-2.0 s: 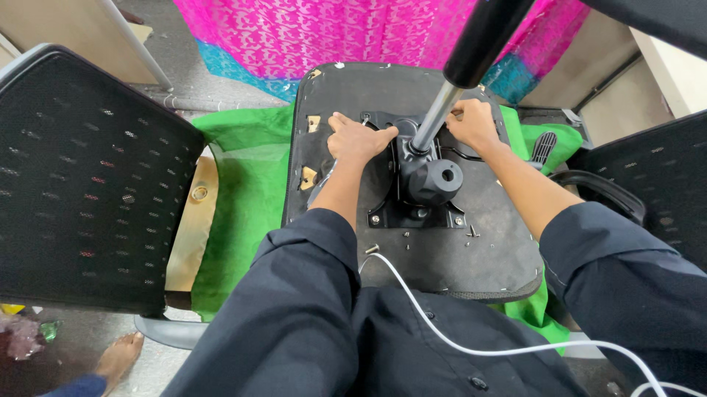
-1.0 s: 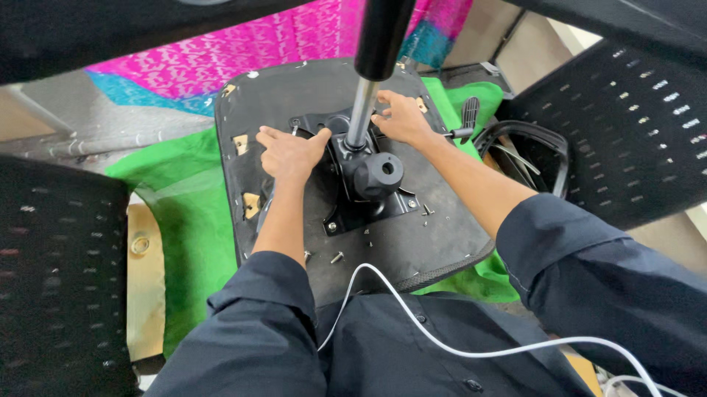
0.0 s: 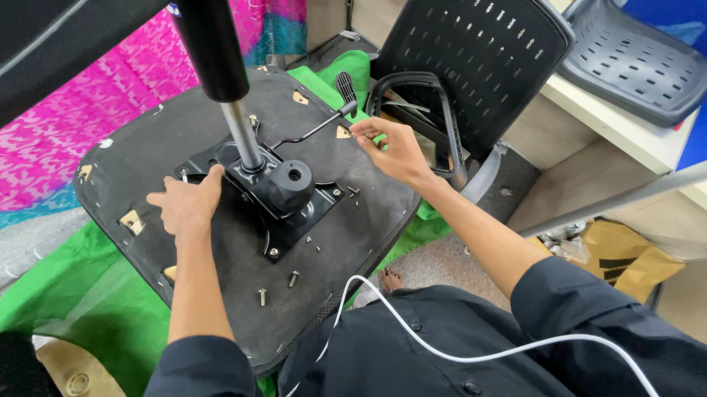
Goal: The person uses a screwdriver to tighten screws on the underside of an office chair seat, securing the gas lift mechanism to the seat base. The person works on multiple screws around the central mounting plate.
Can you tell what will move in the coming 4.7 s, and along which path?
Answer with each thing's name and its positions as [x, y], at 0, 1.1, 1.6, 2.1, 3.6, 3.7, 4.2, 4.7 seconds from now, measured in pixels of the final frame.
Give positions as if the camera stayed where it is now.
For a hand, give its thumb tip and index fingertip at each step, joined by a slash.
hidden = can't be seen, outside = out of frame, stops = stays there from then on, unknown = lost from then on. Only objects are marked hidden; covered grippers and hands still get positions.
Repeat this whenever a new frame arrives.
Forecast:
black-handled screwdriver: hidden [356, 186] [367, 155] [350, 149] [339, 135] [341, 141] [299, 175] [169, 235]
left hand: [219, 172]/[169, 184] [260, 166]/[274, 155] [295, 162]/[275, 146] [295, 168]/[280, 159] [288, 190]/[279, 179] [289, 189]/[276, 176] [313, 181]/[290, 150] [165, 210]/[185, 235]
right hand: [360, 139]/[354, 128] [415, 197]/[406, 172] [379, 128]/[383, 124] [354, 124]/[362, 121] [341, 74]/[331, 80] [345, 75]/[333, 85] [318, 126]/[303, 142] [248, 125]/[244, 117]

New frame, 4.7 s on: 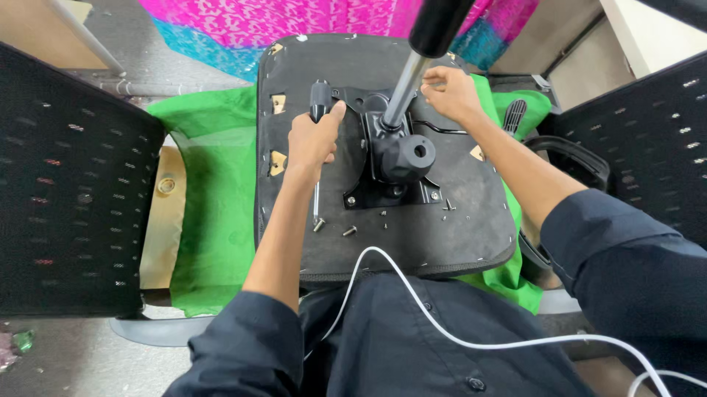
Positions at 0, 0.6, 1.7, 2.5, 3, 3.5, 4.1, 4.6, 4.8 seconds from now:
left hand: [342, 101]/[335, 129] [342, 120]/[334, 132] stops
right hand: [423, 87]/[424, 79] [413, 89]/[418, 90] [415, 88]/[414, 87] [412, 89]/[415, 89] stops

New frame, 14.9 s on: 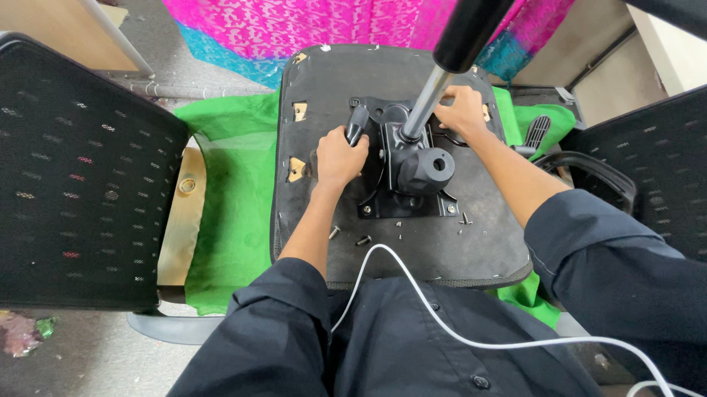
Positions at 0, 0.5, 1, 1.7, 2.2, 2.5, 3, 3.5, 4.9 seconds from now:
black-handled screwdriver: [353, 133] [354, 134] [353, 134] [433, 139] [503, 75] [485, 69] [481, 61] [481, 61] [482, 52]
left hand: [365, 135]/[356, 141] [365, 135]/[355, 143] [367, 132]/[356, 147] [442, 145]/[425, 129] [373, 128]/[370, 125] [366, 148]/[364, 145] stops
right hand: [431, 102]/[437, 101] [434, 100]/[438, 100] [443, 90]/[442, 91] [457, 131]/[447, 112] [548, 40]/[536, 38] [510, 44]/[513, 43] [501, 37]/[504, 33] [498, 37]/[504, 30] [479, 29]/[485, 30]

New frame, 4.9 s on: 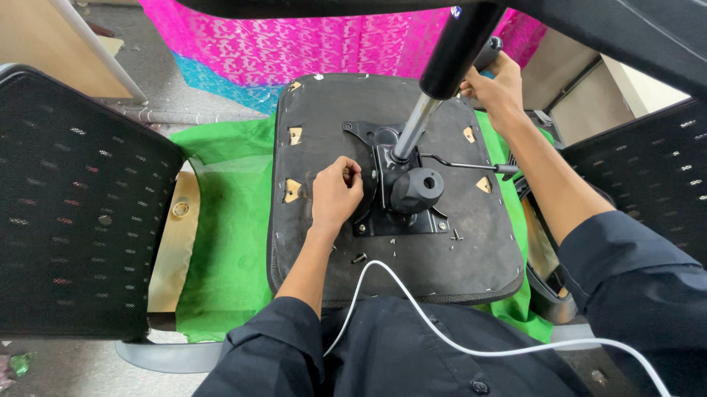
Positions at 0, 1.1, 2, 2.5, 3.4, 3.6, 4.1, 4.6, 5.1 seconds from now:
black-handled screwdriver: [464, 82] [451, 97] [456, 89] [459, 85] [453, 92] stops
right hand: [460, 62]/[465, 62] [447, 86]/[447, 78] [450, 91]/[455, 82] [451, 90]/[455, 81] [449, 91]/[449, 80] [446, 89]/[446, 76] [446, 89]/[447, 78] [449, 87]/[453, 83] [441, 93]/[442, 81]

